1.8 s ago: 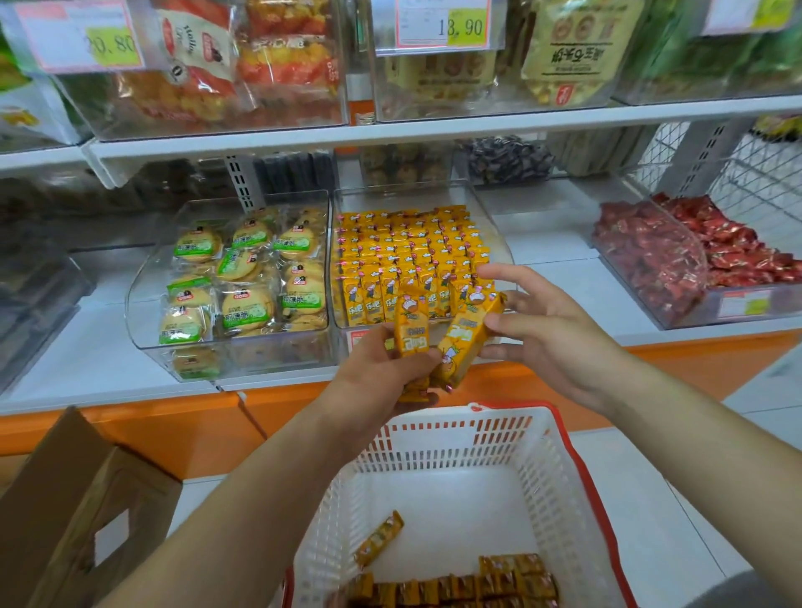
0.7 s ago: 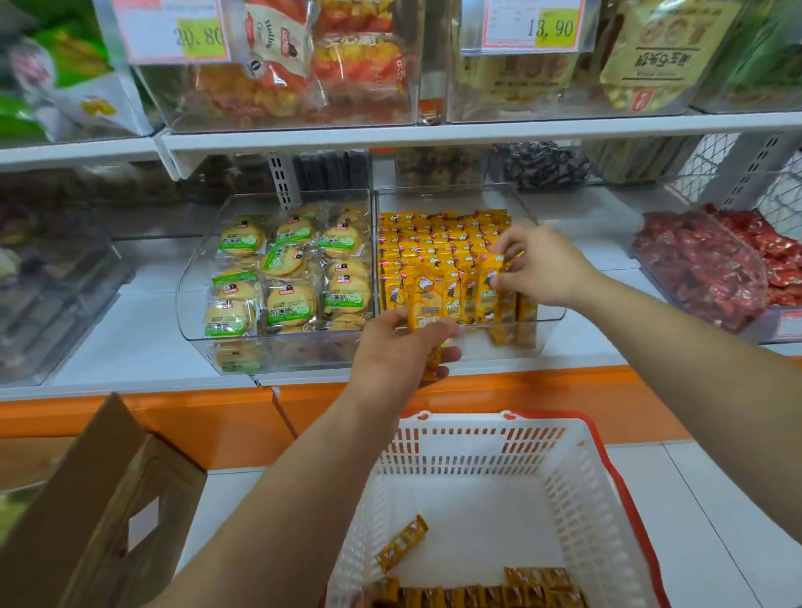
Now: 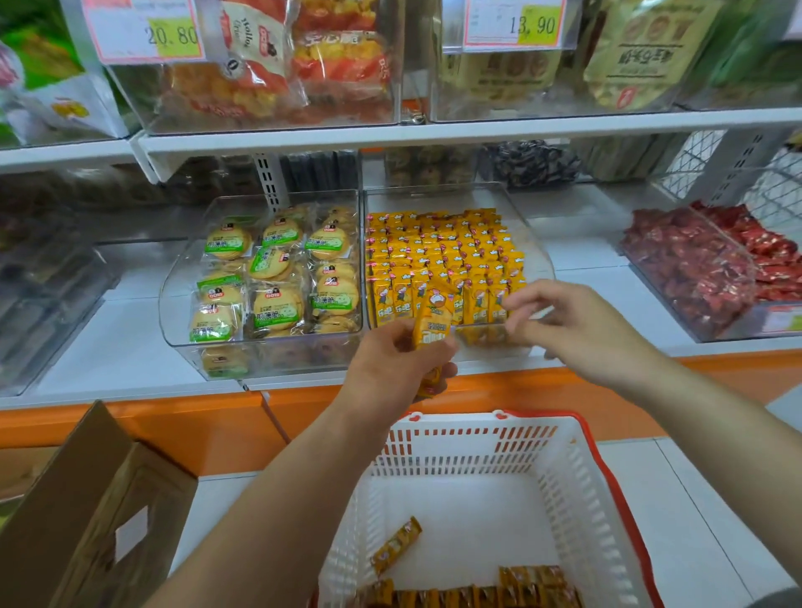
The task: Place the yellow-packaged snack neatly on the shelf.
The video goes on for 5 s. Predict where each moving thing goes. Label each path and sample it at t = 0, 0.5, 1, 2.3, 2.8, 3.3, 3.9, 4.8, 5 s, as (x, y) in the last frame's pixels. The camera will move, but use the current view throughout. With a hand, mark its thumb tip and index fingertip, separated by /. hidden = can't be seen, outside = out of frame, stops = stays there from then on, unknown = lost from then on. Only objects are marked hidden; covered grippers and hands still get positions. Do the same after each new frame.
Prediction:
yellow snack packet: (434, 323) (452, 335) (462, 325) (458, 308) stops
yellow snack packet: hidden hidden hidden hidden (509, 576) (493, 570) (480, 533) (495, 479) (520, 449)
yellow snack packet: hidden hidden hidden hidden hidden hidden (478, 579) (479, 523) (493, 495)
yellow snack packet: hidden hidden hidden hidden hidden hidden (438, 578) (436, 511) (451, 490)
yellow snack packet: (395, 545) (395, 545) (395, 545) (395, 545) (404, 537) (434, 558) (428, 539) (429, 464) (443, 445)
left hand: (456, 334)/(450, 333) (475, 336)/(452, 327) (468, 324)/(448, 308) (419, 495)/(408, 475) (415, 563)/(392, 532) (440, 574)/(433, 558) (452, 551)/(430, 552) (467, 469)/(446, 473) (483, 450)/(470, 456)
right hand: (504, 322)/(498, 308) (489, 368)/(499, 356) (466, 303)/(468, 274) (507, 489)/(509, 481) (505, 574)/(519, 579) (488, 562)/(504, 573) (478, 557)/(484, 533) (479, 485)/(473, 471) (496, 453)/(489, 444)

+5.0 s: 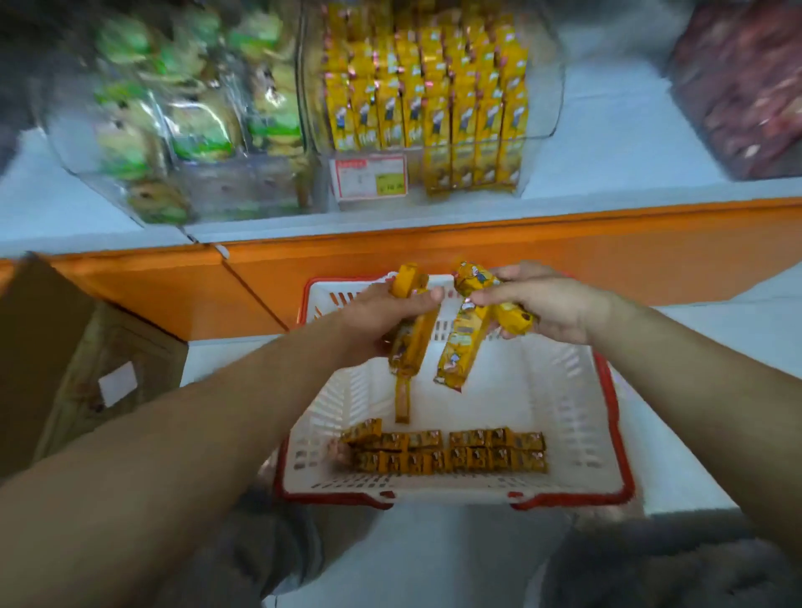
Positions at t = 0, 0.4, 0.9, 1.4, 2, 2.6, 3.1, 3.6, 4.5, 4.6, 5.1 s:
yellow snack packet: (495, 298) (575, 198) (568, 161) (525, 130) (482, 92) (415, 124) (411, 88) hidden hidden hidden hidden
yellow snack packet: (461, 345) (519, 303) (512, 248) (451, 172) (339, 85) (305, 101) (343, 105) (419, 118) (373, 104) (380, 123) hidden
yellow snack packet: (415, 338) (461, 291) (458, 231) (448, 242) (334, 157) (294, 168) (317, 172) (356, 170) (272, 152) (264, 154) (296, 150)
yellow snack packet: (405, 291) (423, 225) (421, 177) (417, 170) (285, 92) (244, 102) (282, 104) (313, 110) (229, 109) (224, 110) (263, 113)
left hand: (450, 296)/(440, 308) (461, 256)/(476, 247) (462, 208)/(471, 197) (489, 184)/(459, 194) (366, 97)/(345, 116) (322, 99)/(307, 118) (362, 120)/(347, 125) (390, 110)/(389, 135) (295, 126)/(293, 126) (290, 124)/(290, 127) (329, 135)/(328, 128)
right hand: (467, 303)/(462, 296) (535, 217)/(505, 199) (535, 159)/(498, 158) (495, 105)/(488, 115) (494, 52)/(506, 32) (410, 129)/(416, 94) (393, 89)/(387, 67) (435, 101)/(458, 92) (368, 104)/(368, 57) (376, 126)/(377, 86) (366, 95)/(361, 70)

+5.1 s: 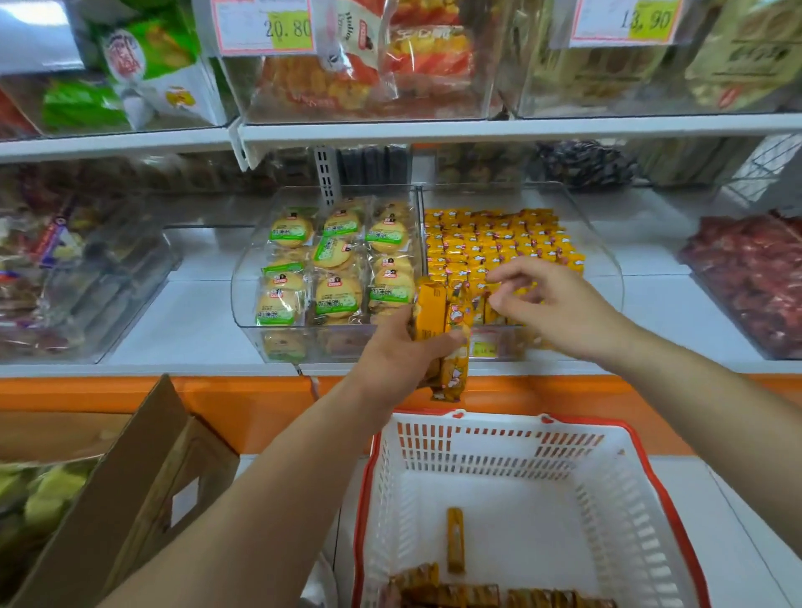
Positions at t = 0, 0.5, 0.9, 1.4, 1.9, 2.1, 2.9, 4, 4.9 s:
yellow snack packet: (455, 347) (563, 342) (530, 360) (482, 276) (453, 302) (450, 304) hidden hidden hidden
yellow snack packet: (430, 318) (472, 325) (447, 314) (414, 305) (403, 303) (430, 309) (493, 331) (480, 319) (452, 267)
left hand: (464, 327)/(459, 319) (514, 332)/(515, 325) (488, 316)/(481, 314) (434, 323)/(425, 311) (416, 311)/(391, 297) (437, 320)/(429, 302) (495, 309)/(484, 312) (475, 304)/(471, 286) (444, 319)/(416, 302)
right hand: (488, 299)/(485, 281) (563, 320)/(561, 298) (520, 340)/(523, 349) (488, 279)/(513, 245) (455, 317)/(459, 286) (466, 286)/(474, 266) (522, 327)/(496, 344) (485, 293)/(488, 254) (458, 260)/(463, 234)

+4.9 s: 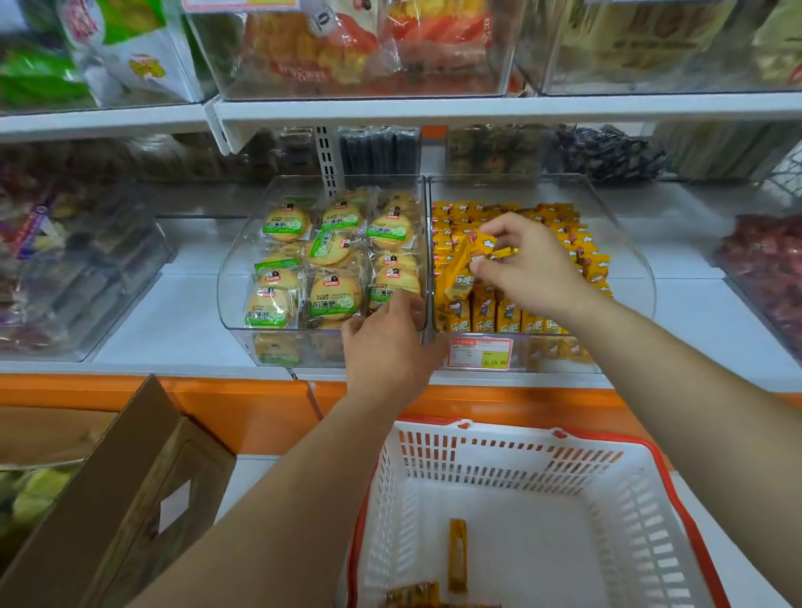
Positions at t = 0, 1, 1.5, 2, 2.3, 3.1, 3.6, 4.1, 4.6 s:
yellow snack packet: (461, 267) (450, 286) (448, 303) stops
yellow snack packet: (457, 554) (457, 554) (457, 554) (457, 554) (457, 554) (495, 584) (491, 589) (481, 509) (517, 417)
yellow snack packet: hidden hidden hidden hidden hidden outside outside (499, 554) (552, 465)
yellow snack packet: hidden hidden hidden hidden hidden hidden outside (543, 561) (577, 483)
yellow snack packet: hidden hidden hidden hidden hidden outside (538, 576) (548, 524) (600, 435)
left hand: (450, 325)/(420, 305) (449, 326)/(420, 308) (448, 321)/(421, 295) (475, 534)/(458, 503) (468, 582)/(452, 551) (500, 598)/(488, 582) outside/(475, 593) (513, 533)/(495, 526) (590, 469)/(564, 453)
right hand: (468, 259)/(475, 230) (457, 289)/(465, 264) (445, 299)/(451, 271) (557, 490)/(553, 474) (538, 579)/(538, 558) outside/(533, 595) (548, 582)/(552, 593) (553, 524)/(534, 530) (598, 429)/(558, 429)

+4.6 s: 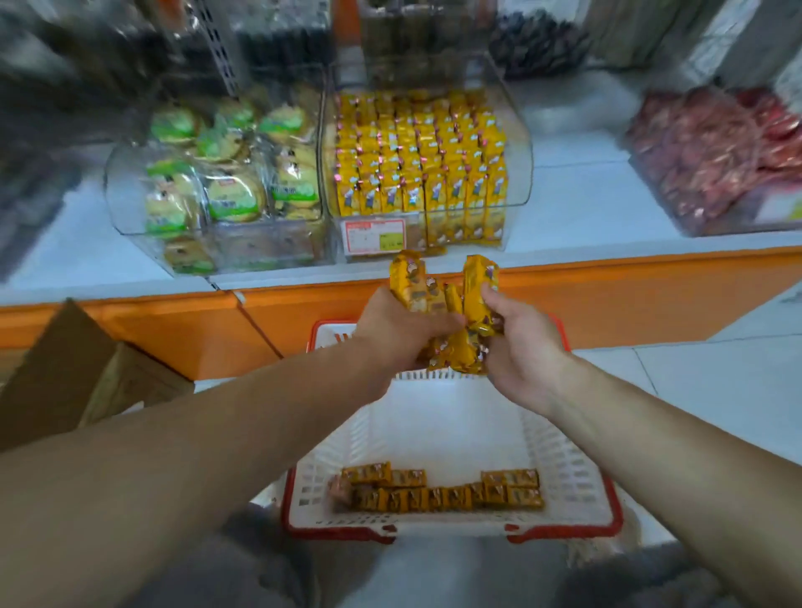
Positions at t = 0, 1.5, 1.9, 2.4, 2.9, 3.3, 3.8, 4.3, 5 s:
yellow snack packet: (407, 286) (346, 199) (339, 183) (347, 181) (348, 185) (363, 181) (373, 182) (371, 193) (381, 195)
yellow snack packet: (435, 320) (379, 221) (371, 204) (380, 202) (380, 202) (397, 199) (408, 198) (406, 207) (412, 207)
yellow snack packet: (461, 336) (407, 220) (402, 206) (408, 203) (407, 202) (428, 200) (458, 159) (479, 152) (470, 207)
yellow snack packet: (480, 293) (445, 142) (491, 90) (492, 136) (491, 174) (491, 166) (492, 152) (494, 130) (494, 130)
left hand: (466, 319)/(448, 311) (410, 220)/(372, 197) (400, 210)/(368, 184) (409, 203)/(374, 176) (407, 203)/(373, 179) (425, 204)/(397, 179) (430, 197)/(412, 186) (421, 208)/(406, 193) (424, 208)/(414, 192)
right hand: (477, 286)/(447, 294) (422, 198)/(445, 194) (492, 134)/(486, 149) (499, 176)/(503, 130) (496, 191)/(501, 192) (425, 169)/(414, 149) (477, 151)/(472, 122) (492, 148)/(490, 118) (453, 149)/(444, 149)

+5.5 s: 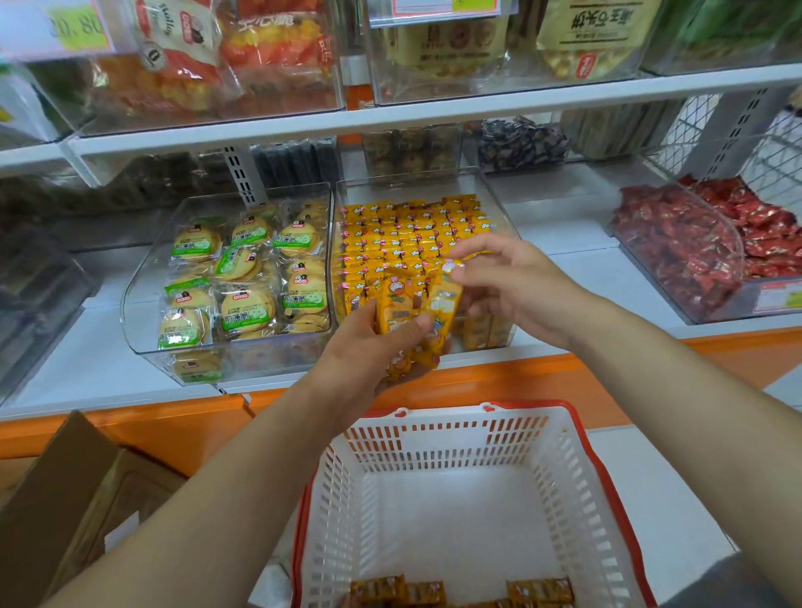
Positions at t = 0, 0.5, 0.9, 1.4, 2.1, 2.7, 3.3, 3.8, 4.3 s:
yellow snack packet: (396, 318) (373, 309) (372, 306) (397, 308) (437, 274) (442, 303) hidden hidden hidden
yellow snack packet: (439, 311) (452, 315) (460, 296) (457, 316) hidden hidden hidden hidden hidden
left hand: (432, 317)/(426, 305) (394, 296)/(395, 294) (384, 299)/(376, 292) (398, 322)/(379, 295) (412, 316)/(394, 285) (395, 341)/(400, 312) (421, 366)/(415, 327) (434, 564)/(425, 543) (416, 607)/(411, 577)
right hand: (447, 274)/(444, 258) (443, 313)/(431, 264) (456, 302)/(453, 270) (434, 270)/(422, 252) (440, 251)/(434, 231) (447, 310)/(439, 294) (445, 356)/(443, 332) (495, 545)/(501, 533) (510, 579)/(527, 591)

